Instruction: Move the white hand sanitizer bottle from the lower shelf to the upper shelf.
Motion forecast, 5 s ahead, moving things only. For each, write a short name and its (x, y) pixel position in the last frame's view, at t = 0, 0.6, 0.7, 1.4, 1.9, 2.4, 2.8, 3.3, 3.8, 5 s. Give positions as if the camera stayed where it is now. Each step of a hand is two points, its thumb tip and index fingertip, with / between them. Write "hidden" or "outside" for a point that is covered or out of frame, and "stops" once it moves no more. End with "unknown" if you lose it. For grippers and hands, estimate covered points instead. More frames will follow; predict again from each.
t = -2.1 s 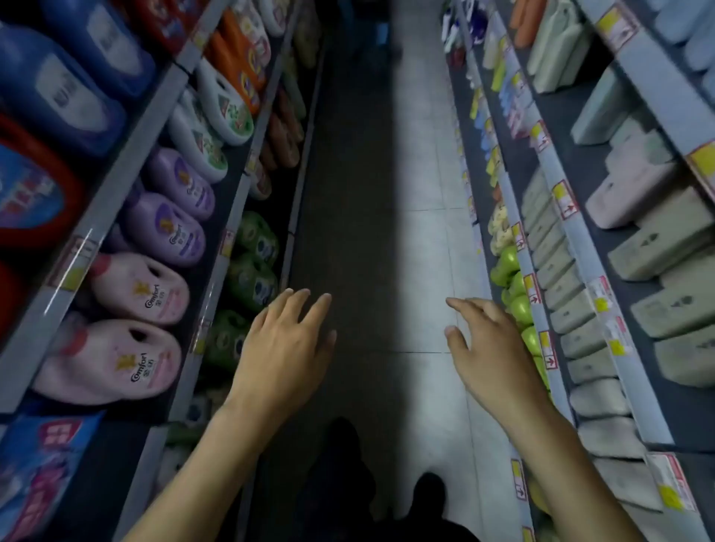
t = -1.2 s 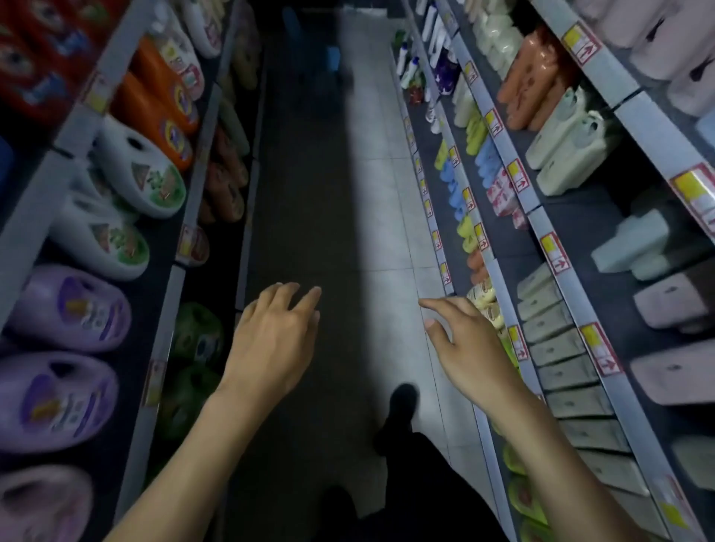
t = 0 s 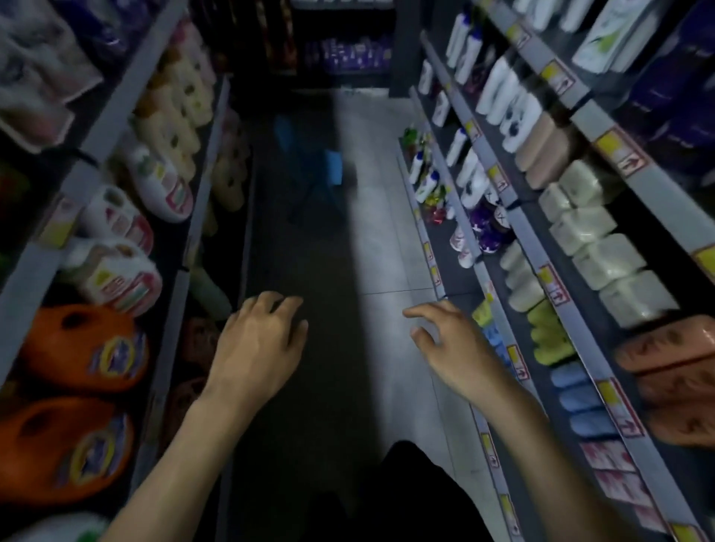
left hand: (303, 325)/(295, 301) (323, 109)/(317, 100) (321, 96)/(315, 89) (352, 24)/(353, 23) outside (416, 10)/(420, 14) (413, 55)/(418, 58) (403, 94)/(406, 97) (400, 86)/(403, 88) (429, 23)/(431, 22)
right hand: (415, 329)/(402, 313) (392, 128)/(385, 124) (382, 110)/(376, 108) (396, 34)/(394, 35) (416, 6)/(413, 8) (435, 31)/(436, 33) (419, 64)/(422, 66) (406, 107)/(409, 107) (404, 94)/(406, 94) (440, 39)/(449, 22)

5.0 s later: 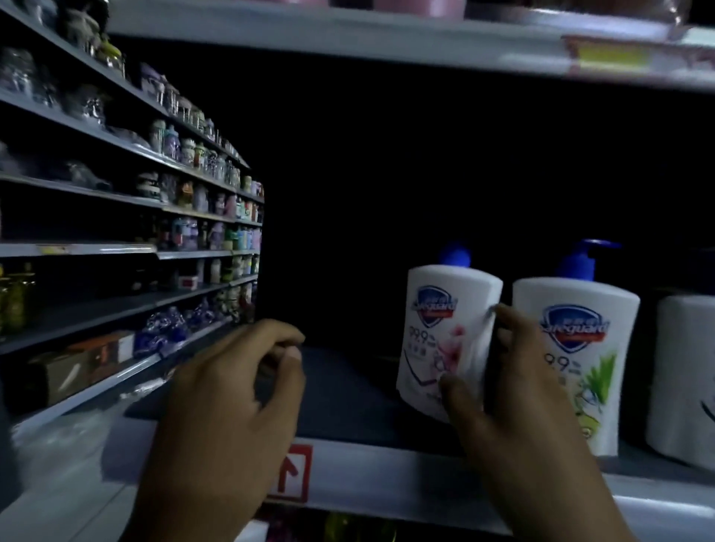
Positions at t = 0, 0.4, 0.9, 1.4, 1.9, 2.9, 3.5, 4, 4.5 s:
white pump bottle with pink flower label: (447, 339) (413, 334) (235, 311) (238, 312) (224, 283) (224, 283) hidden hidden hidden
white pump bottle with green aloe label: (579, 358) (579, 358) (579, 358) (579, 358) (579, 358) (260, 285) (206, 323) (221, 321) (208, 324)
left hand: (299, 349)/(318, 340) (205, 314)/(225, 310) (187, 330)/(196, 310) (196, 347)/(218, 301) (443, 367)/(436, 306) (205, 331)/(191, 233) (177, 349)/(163, 273) (179, 345)/(210, 314) (56, 358)/(97, 342)
right hand: (436, 383)/(480, 296) (391, 345)/(416, 309) (225, 331)/(244, 295) (223, 356)/(232, 318) (584, 394)/(626, 339) (230, 367)/(263, 281) (199, 369)/(227, 305) (198, 388)/(239, 296) (259, 407)/(271, 353)

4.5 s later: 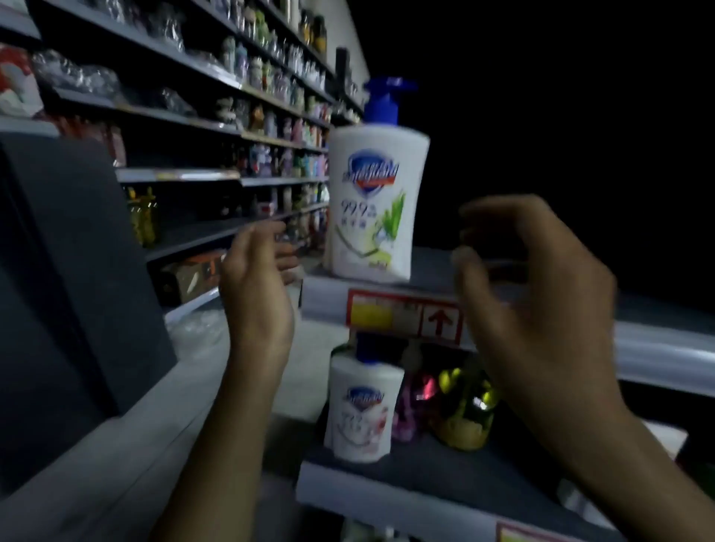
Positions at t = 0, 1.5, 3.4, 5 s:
white pump bottle with pink flower label: (363, 408) (614, 184) (439, 196) (439, 196)
white pump bottle with pink flower label: outside outside outside (523, 202)
left hand: (268, 224)/(291, 214) (532, 201)/(546, 131) outside (488, 234)/(471, 169)
right hand: (453, 251)/(459, 210) (664, 203)/outside outside (527, 240)/(540, 178)

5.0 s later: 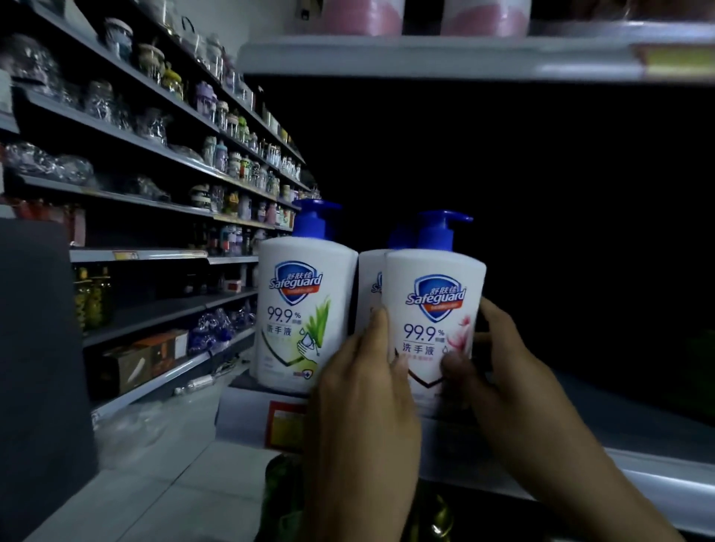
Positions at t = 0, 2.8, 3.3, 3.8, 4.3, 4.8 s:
white pump bottle with pink flower label: (433, 318) (398, 321) stops
white pump bottle with pink flower label: hidden hidden (547, 337) (510, 335) (470, 323) (454, 309)

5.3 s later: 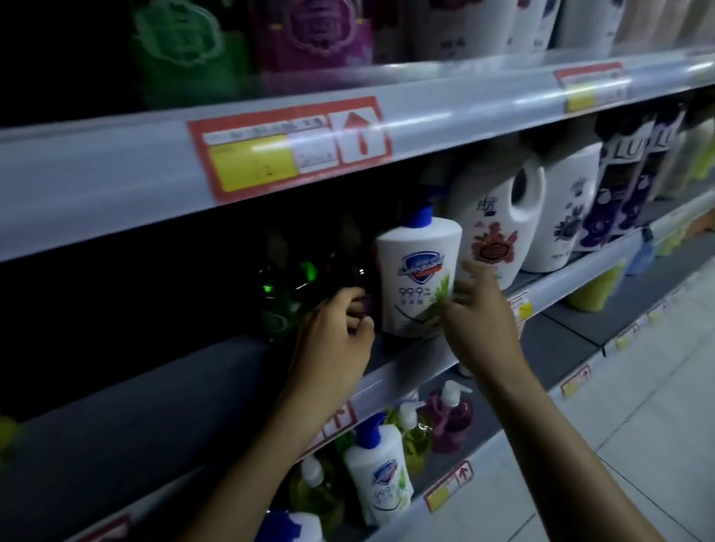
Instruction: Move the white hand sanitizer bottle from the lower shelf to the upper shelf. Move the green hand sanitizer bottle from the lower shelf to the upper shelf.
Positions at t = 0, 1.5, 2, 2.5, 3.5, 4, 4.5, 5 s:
white pump bottle with green aloe label: (417, 277) hidden outside outside outside stops
clear yellow pump bottle: outside outside outside outside outside outside outside (23, 437)

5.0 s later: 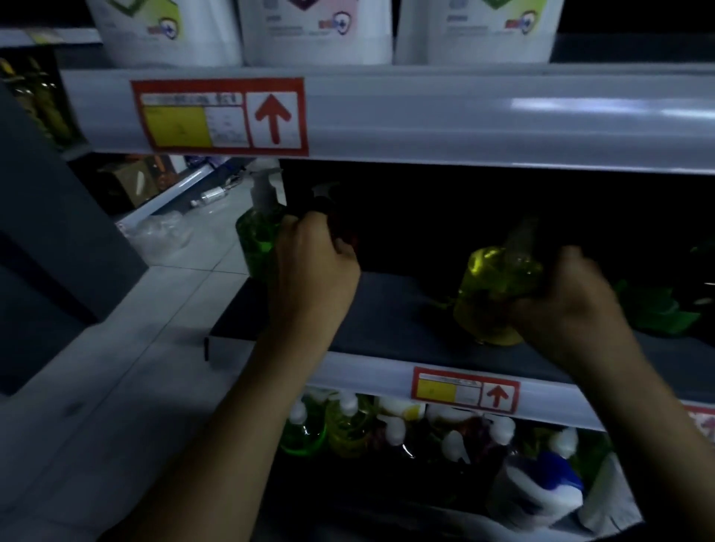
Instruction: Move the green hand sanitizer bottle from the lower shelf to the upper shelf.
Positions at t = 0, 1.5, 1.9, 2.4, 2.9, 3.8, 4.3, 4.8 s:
clear green pump bottle: (259, 240) (279, 255) (261, 286) (250, 294) stops
clear pink pump bottle: (338, 244) (421, 274) stops
clear green pump bottle: (657, 304) (657, 304) (657, 304) (657, 304) (657, 304) (666, 317) (703, 326) (400, 302)
left hand: (334, 235)/(335, 241) (243, 241)/(242, 220) (205, 284)/(221, 254) (270, 276)/(284, 271) (622, 293)/(648, 264) (629, 318)/(651, 279) (674, 337)/(662, 258) (375, 317)/(354, 242)
right hand: (474, 292)/(518, 268) (284, 272)/(291, 245) (247, 308)/(278, 265) (340, 316)/(334, 281) (709, 331)/(713, 283) (714, 362)/(713, 315) outside (412, 340)/(418, 265)

